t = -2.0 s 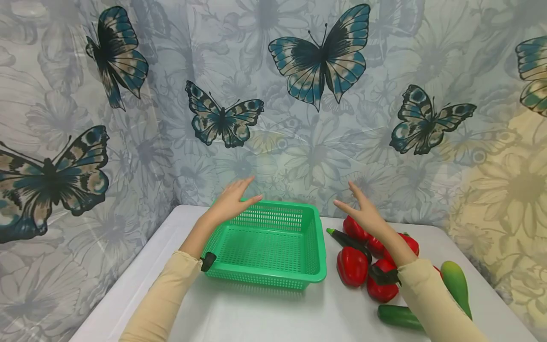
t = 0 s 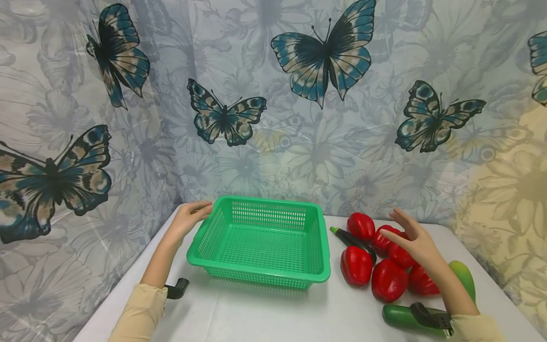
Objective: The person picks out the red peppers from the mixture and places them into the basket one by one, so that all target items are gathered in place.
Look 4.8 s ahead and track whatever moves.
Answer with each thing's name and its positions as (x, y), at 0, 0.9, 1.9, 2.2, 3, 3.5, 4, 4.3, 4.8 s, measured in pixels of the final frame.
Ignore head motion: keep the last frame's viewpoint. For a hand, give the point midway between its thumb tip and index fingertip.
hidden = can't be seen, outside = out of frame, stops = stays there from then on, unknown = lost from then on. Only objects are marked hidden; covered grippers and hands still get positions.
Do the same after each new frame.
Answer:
red bell pepper: (405, 249) (405, 249) (405, 249) (405, 249) (404, 246) (400, 238) (391, 234) (383, 232) (368, 227)
left hand: (218, 205) (205, 213) (206, 225) (205, 226) stops
right hand: (399, 220) (418, 229) (417, 240) (417, 242) (417, 240) (413, 232) (404, 229) (396, 226) (381, 221)

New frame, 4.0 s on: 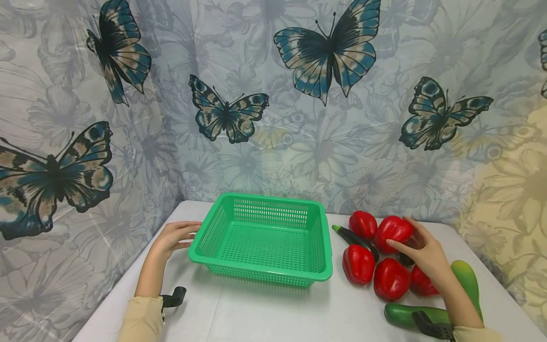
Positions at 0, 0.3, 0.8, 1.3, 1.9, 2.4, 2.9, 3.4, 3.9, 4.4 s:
red bell pepper: (394, 234) (386, 231) (371, 226) (354, 220) (337, 213) (325, 210) (315, 208) (309, 210) (303, 214) (300, 218)
right hand: (408, 228) (399, 225) (384, 220) (365, 213) (348, 209) (336, 205) (325, 202) (317, 204) (311, 208) (307, 210)

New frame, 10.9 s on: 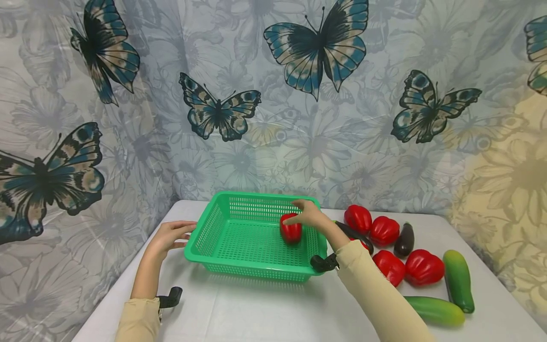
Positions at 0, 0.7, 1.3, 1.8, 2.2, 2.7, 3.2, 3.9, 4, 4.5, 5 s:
right hand: (296, 212) (306, 209) (330, 213) (353, 215) (374, 218) (399, 223) (420, 236) (429, 250) (430, 252) stops

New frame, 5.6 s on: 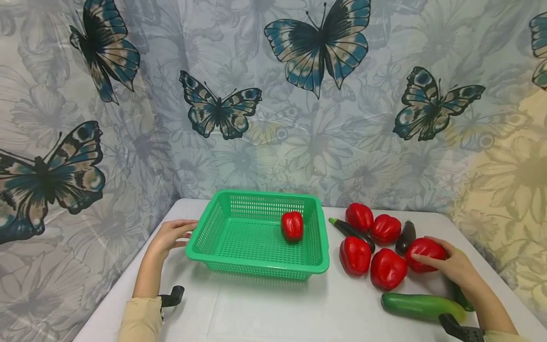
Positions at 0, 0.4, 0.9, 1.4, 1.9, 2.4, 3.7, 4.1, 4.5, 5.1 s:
red bell pepper: (426, 255) (412, 241) (392, 227) (372, 218) (357, 214) (342, 212) (308, 204) (300, 202) (293, 203) (284, 205)
right hand: (433, 245) (420, 232) (400, 219) (379, 209) (361, 205) (346, 205) (311, 197) (301, 196) (294, 197) (285, 199)

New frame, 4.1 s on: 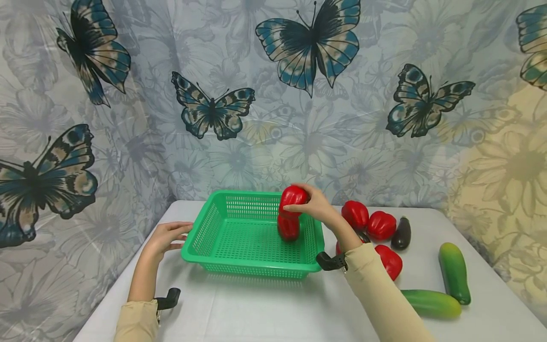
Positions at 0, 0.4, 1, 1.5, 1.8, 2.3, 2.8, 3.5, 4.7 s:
red bell pepper: (294, 201) (287, 202) (278, 205) (273, 208) (272, 210) (268, 211) (266, 214) (266, 219) (268, 224)
right hand: (296, 195) (289, 196) (280, 198) (274, 202) (273, 204) (270, 206) (266, 209) (266, 215) (268, 221)

